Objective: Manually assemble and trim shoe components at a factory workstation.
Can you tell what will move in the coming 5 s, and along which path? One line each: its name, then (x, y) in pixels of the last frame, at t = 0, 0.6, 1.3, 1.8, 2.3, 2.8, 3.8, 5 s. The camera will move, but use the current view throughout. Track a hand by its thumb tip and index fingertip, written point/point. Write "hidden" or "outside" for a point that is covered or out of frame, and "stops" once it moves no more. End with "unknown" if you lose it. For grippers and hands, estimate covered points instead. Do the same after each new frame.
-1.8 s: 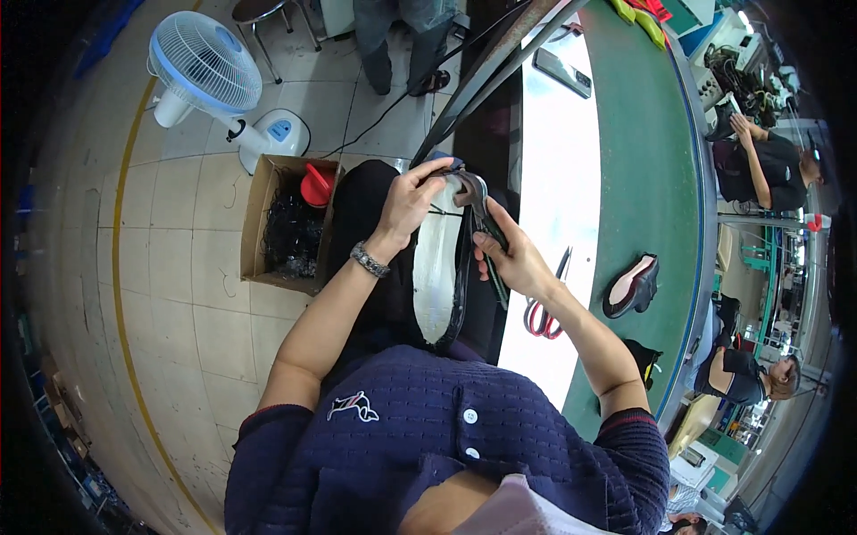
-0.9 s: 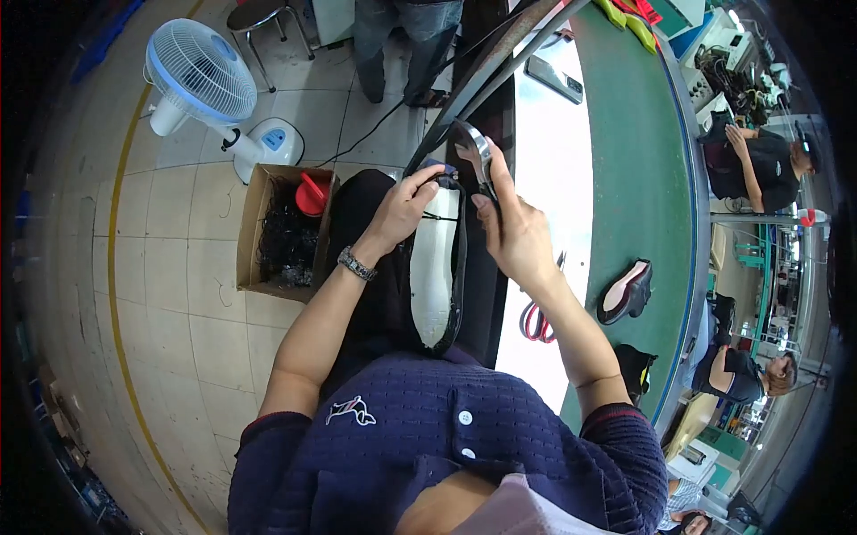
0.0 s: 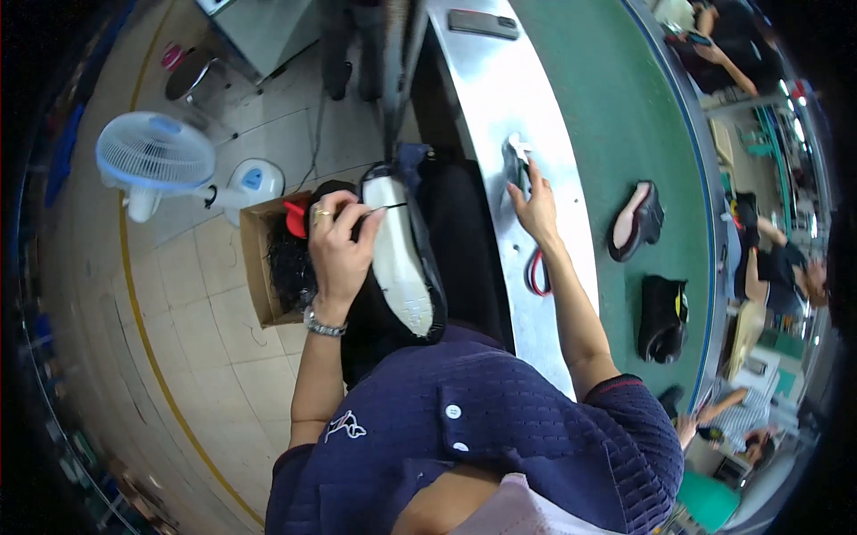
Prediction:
black ankle boot with white insole: (403, 254) (405, 252) (405, 252) (400, 250) (399, 253) (409, 242) (444, 153) (444, 168)
green-handled lasting pliers: (522, 171) (516, 181) (516, 181) (516, 181) (516, 181) (519, 170) (547, 193) (515, 122)
red-handled scissors: (540, 265) (542, 257) (442, 286) (452, 284) (556, 247) stops
left hand: (379, 215)/(368, 211) (371, 213)/(365, 229) (372, 216)/(366, 230) (341, 221)/(342, 239) (210, 252)/(217, 261) (413, 251)/(428, 222) (464, 120)/(443, 117) (463, 194)/(460, 149)
right hand: (512, 188)/(530, 160) (534, 274)/(534, 269) (442, 282)/(449, 318) (454, 289)/(444, 316) (546, 257)/(561, 260) (501, 177)/(521, 160) (526, 193)/(509, 162) (514, 151)/(512, 108)

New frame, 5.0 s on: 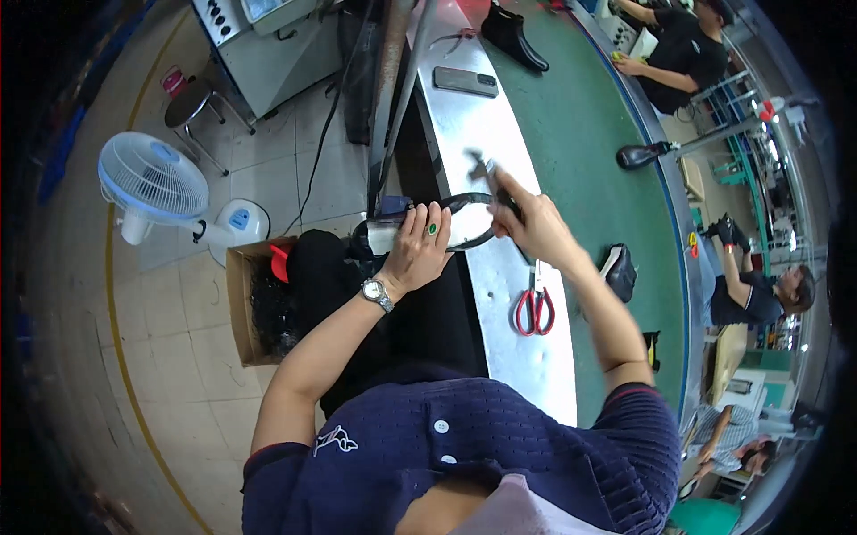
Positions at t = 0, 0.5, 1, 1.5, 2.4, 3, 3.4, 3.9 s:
green-handled lasting pliers: (497, 190) (492, 211) (496, 213) (488, 196) (462, 254) (461, 220) (447, 209) (451, 203)
left hand: (448, 251)/(447, 210) (451, 248)/(448, 208) (457, 248)/(451, 209) (454, 239)/(450, 208) (427, 221)/(420, 190) (430, 239)/(425, 208) (427, 245)/(422, 218) (409, 248)/(402, 208)
right hand: (495, 212)/(495, 172) (489, 219)/(491, 186) (497, 221)/(499, 187) (488, 217)/(490, 179) (460, 254)/(449, 232) (476, 231)/(463, 185) (464, 231)/(451, 178) (459, 221)/(460, 167)

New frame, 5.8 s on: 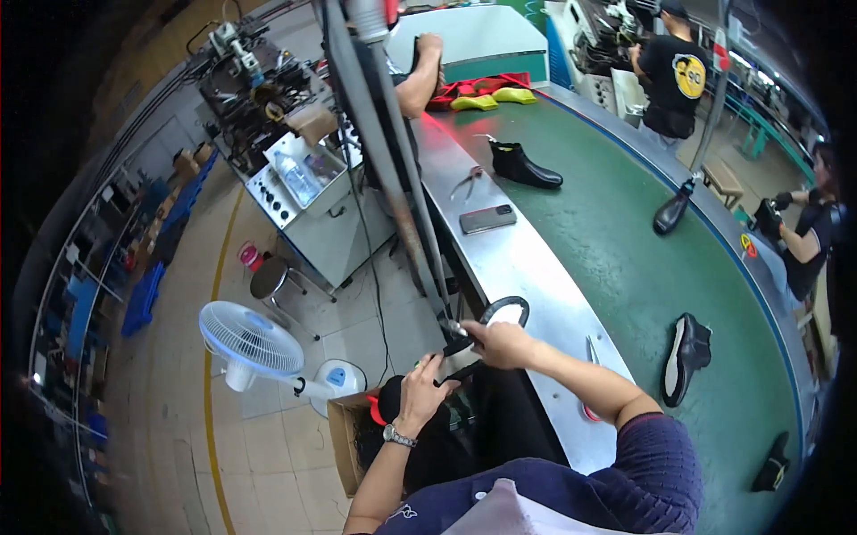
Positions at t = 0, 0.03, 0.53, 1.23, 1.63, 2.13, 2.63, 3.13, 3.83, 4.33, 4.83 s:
black ankle boot with white insole: (471, 348) (473, 348) (453, 419) (451, 416) (454, 419) (452, 425) (447, 424) (451, 424) (455, 418) stops
green-handled lasting pliers: (469, 336) (472, 328) (512, 411) (450, 424) (462, 434) (409, 396) (441, 384) (432, 403) (470, 437) (466, 445) (422, 448)
left hand: (459, 382)/(439, 353) (458, 382)/(441, 353) (440, 418)/(413, 393) (440, 432)/(435, 441) (423, 423)/(442, 408) (440, 415)/(448, 395) (438, 413)/(444, 389) (443, 425)/(447, 397) (421, 434)/(448, 417) (443, 439)/(446, 419) (456, 457)/(462, 436)
right hand: (476, 352)/(465, 325) (477, 341)/(468, 316) (508, 422)/(495, 399) (477, 433)/(450, 415) (480, 445)/(446, 425) (439, 405)/(402, 378) (462, 394)/(429, 375) (450, 413)/(414, 390) (485, 439)/(441, 440) (484, 437)/(449, 441) (444, 450)/(403, 433)

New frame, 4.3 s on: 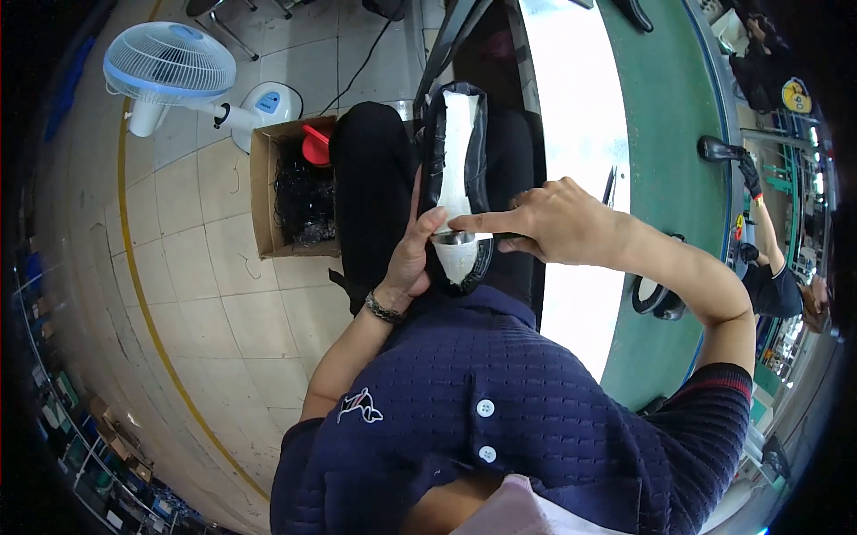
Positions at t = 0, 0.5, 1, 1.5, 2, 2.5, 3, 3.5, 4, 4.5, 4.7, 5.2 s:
black ankle boot with white insole: (458, 185) (452, 186) (435, 171) (428, 132) (393, 171) (380, 168) (395, 164) (404, 159) (383, 159) (503, 109) (694, 150) (701, 146)
green-handled lasting pliers: (479, 237) (422, 231) (426, 194) (515, 167) (574, 153) (615, 247) (601, 275) (599, 279) (599, 275) (610, 292) stops
left hand: (431, 210)/(430, 179) (440, 241)/(448, 210) (399, 220)/(406, 200) (386, 188)/(408, 188) (319, 176)/(329, 166) (320, 193)/(315, 188) (327, 177)/(326, 184) (351, 214)/(326, 190) (349, 152)/(362, 167) (440, 178)/(438, 160) (607, 183)/(648, 94) (675, 153)/(670, 87)
right hand: (508, 234)/(456, 223) (454, 239)/(401, 200) (473, 214)/(403, 176) (387, 246)/(334, 211) (551, 183)/(572, 148) (591, 261)/(617, 245) (586, 286)/(605, 269) (579, 291)/(600, 279) (581, 287)/(602, 277) (640, 231)/(657, 218) (692, 199)/(699, 164) (684, 177)/(686, 142)

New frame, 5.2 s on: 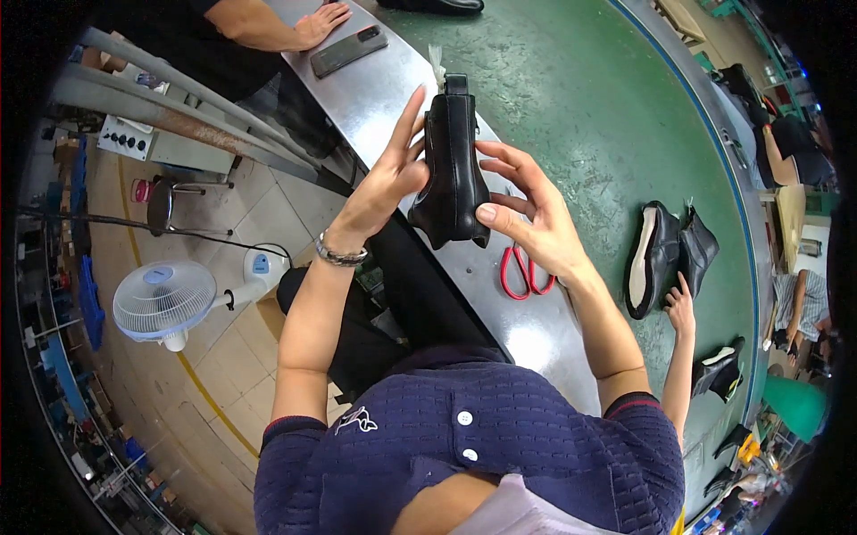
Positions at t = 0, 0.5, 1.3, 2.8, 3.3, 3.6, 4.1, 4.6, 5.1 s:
black ankle boot with white insole: (451, 171) (444, 183) (387, 254) (635, 184) (632, 202) stops
left hand: (445, 199)/(430, 100) (465, 161)/(452, 146) (324, 206)/(344, 171) (666, 415)/(667, 410) (349, 354)/(357, 326) (313, 357)/(313, 346) (408, 324)/(400, 308) (376, 332)/(376, 320) (410, 310)/(404, 296)
right hand: (480, 210)/(485, 144) (455, 226)/(462, 140) (452, 314)/(446, 232) (602, 221)/(639, 199) (496, 213)/(505, 183) (425, 270)/(415, 244) (440, 267)/(435, 243) (450, 265)/(443, 243) (453, 252)/(443, 232)

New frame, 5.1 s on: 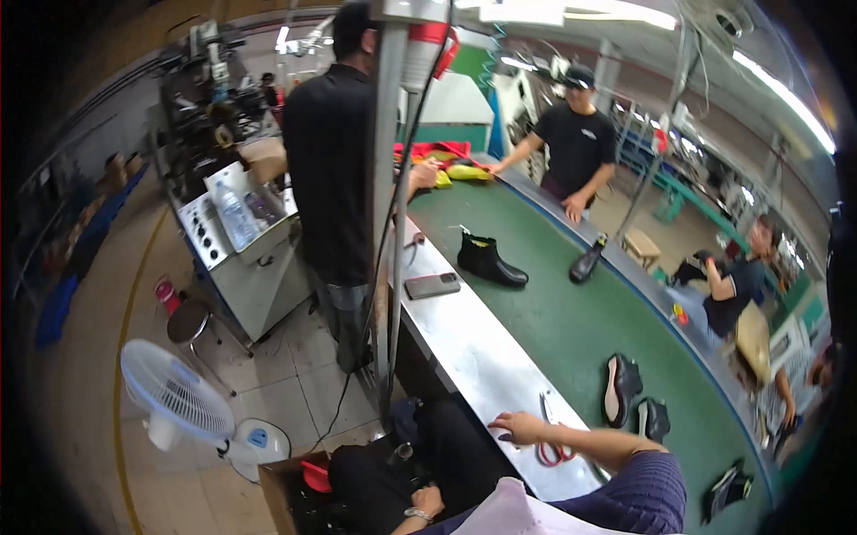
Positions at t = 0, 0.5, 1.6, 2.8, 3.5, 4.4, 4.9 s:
left hand: (438, 502)/(431, 491) (433, 489)/(428, 478) (414, 503)/(409, 503) (428, 509)/(425, 506) (408, 507)/(407, 505) (407, 506)/(406, 504) (495, 474)/(486, 440)
right hand: (500, 437)/(492, 424) (535, 434)/(546, 402) (436, 494)/(435, 489) (433, 504)/(433, 500) (412, 503)/(410, 497) (412, 499)/(415, 499) (498, 428)/(489, 421)

